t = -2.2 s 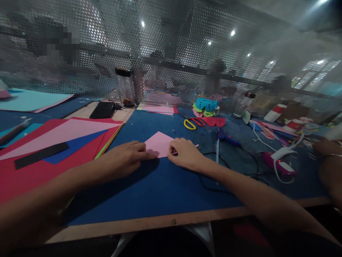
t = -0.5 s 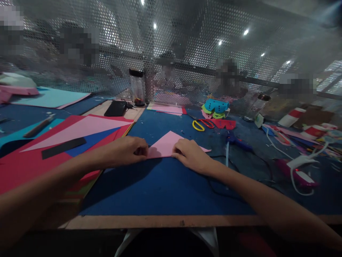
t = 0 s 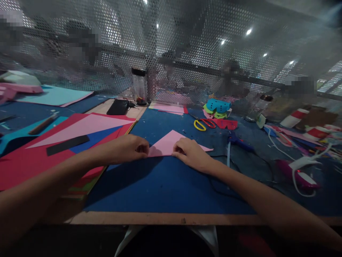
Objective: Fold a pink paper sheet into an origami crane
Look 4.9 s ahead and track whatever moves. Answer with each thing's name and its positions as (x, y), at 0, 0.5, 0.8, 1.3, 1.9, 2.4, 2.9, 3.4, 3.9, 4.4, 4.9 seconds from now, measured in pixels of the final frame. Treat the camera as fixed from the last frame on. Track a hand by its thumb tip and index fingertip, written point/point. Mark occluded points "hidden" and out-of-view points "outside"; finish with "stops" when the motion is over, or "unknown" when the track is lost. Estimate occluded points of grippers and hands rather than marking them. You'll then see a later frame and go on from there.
left hand: (145, 154)/(146, 156) (144, 155)/(145, 157) (143, 155)/(144, 157) (142, 155)/(142, 157) (143, 155)/(137, 157) (149, 156)/(149, 156) (157, 152)/(151, 154) (159, 153)/(159, 153) (158, 153)/(169, 157) stops
right hand: (173, 153)/(175, 153) (173, 153)/(176, 154) (173, 153)/(176, 154) (173, 153)/(176, 153) (174, 153)/(176, 154) (173, 153)/(176, 153) (173, 153)/(176, 153) (175, 153)/(177, 154) (176, 153)/(178, 153) (181, 152)/(182, 153) (185, 152)/(185, 153)

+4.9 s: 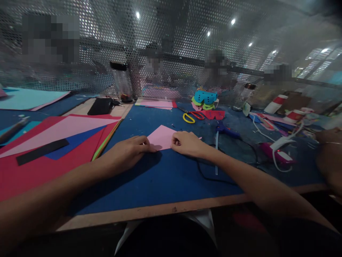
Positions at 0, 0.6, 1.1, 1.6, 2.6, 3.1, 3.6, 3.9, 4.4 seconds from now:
right hand: (174, 145)/(175, 147) (176, 145)/(176, 146) (179, 144)/(179, 145) (183, 144)/(183, 144) (181, 143)/(180, 143) (180, 142)/(180, 142) (183, 143)/(182, 143) stops

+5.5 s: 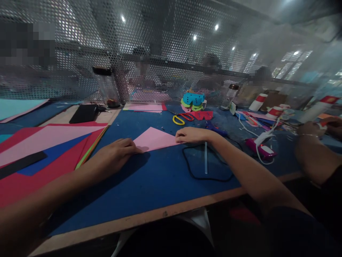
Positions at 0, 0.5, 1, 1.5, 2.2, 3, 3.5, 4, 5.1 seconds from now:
left hand: (133, 151)/(145, 151) (134, 151)/(145, 151) (134, 151)/(145, 151) (134, 151)/(145, 151) (133, 150)/(143, 148) (130, 151)/(130, 154) (130, 151)/(126, 155) (128, 152)/(125, 154) (127, 154)/(121, 157)
right hand: (178, 141)/(177, 144) (179, 144)/(179, 144) (181, 144)/(180, 143) (188, 142)/(186, 142) (159, 147)/(157, 145) (143, 151)/(146, 150) (140, 151)/(145, 151) (141, 151)/(144, 152) (150, 149)/(148, 149)

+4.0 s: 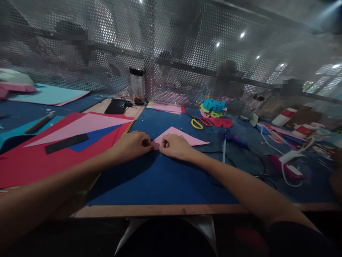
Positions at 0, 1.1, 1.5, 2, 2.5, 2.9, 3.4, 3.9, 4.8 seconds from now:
left hand: (151, 146)/(147, 148) (150, 148)/(144, 150) (145, 149)/(140, 150) (142, 150)/(137, 147) (141, 145)/(141, 145) (158, 147)/(157, 147) (157, 145)/(157, 145) (154, 147)/(156, 145) (147, 148)/(151, 145)
right hand: (162, 147)/(164, 149) (170, 147)/(167, 147) (170, 147)/(167, 147) (173, 148)/(166, 147) (171, 147)/(166, 146) (162, 148)/(163, 147) (163, 147)/(162, 146) (172, 147)/(166, 146) (181, 148)/(175, 146)

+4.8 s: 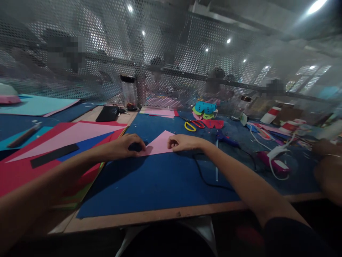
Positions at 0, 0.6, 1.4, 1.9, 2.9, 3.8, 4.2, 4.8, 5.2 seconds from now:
left hand: (141, 154)/(145, 150) (141, 154)/(144, 150) (139, 154)/(142, 150) (136, 155)/(140, 151) (142, 148)/(144, 147) (160, 148)/(163, 150) (163, 151)/(163, 153) (162, 151)/(158, 153) (163, 151)/(157, 152)
right hand: (175, 151)/(169, 150) (175, 151)/(172, 148) (181, 149)/(177, 147) (192, 147)/(186, 145) (192, 148)/(192, 147) (187, 147)/(187, 145) (182, 154)/(183, 153) (182, 151)/(183, 152) (183, 150)/(185, 151)

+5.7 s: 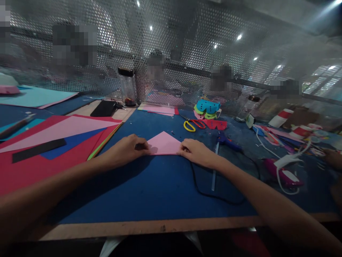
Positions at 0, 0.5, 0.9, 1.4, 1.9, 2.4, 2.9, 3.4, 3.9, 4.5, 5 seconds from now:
left hand: (152, 150)/(149, 152) (150, 150)/(148, 151) (149, 151)/(148, 152) (146, 152)/(144, 152) (142, 153)/(140, 152) (140, 153)/(137, 153) (138, 154)/(136, 153) (137, 153)/(134, 153) (137, 153)/(133, 153) (133, 153)/(129, 154) (137, 155)/(136, 153)
right hand: (178, 152)/(181, 153) (180, 152)/(184, 153) (180, 152)/(186, 153) (181, 152)/(186, 153) (181, 153)/(186, 153) (181, 152)/(186, 153) (183, 152)/(187, 153) (187, 152)/(190, 153) (190, 153)/(193, 154) (193, 153)/(197, 154) (193, 154)/(197, 154)

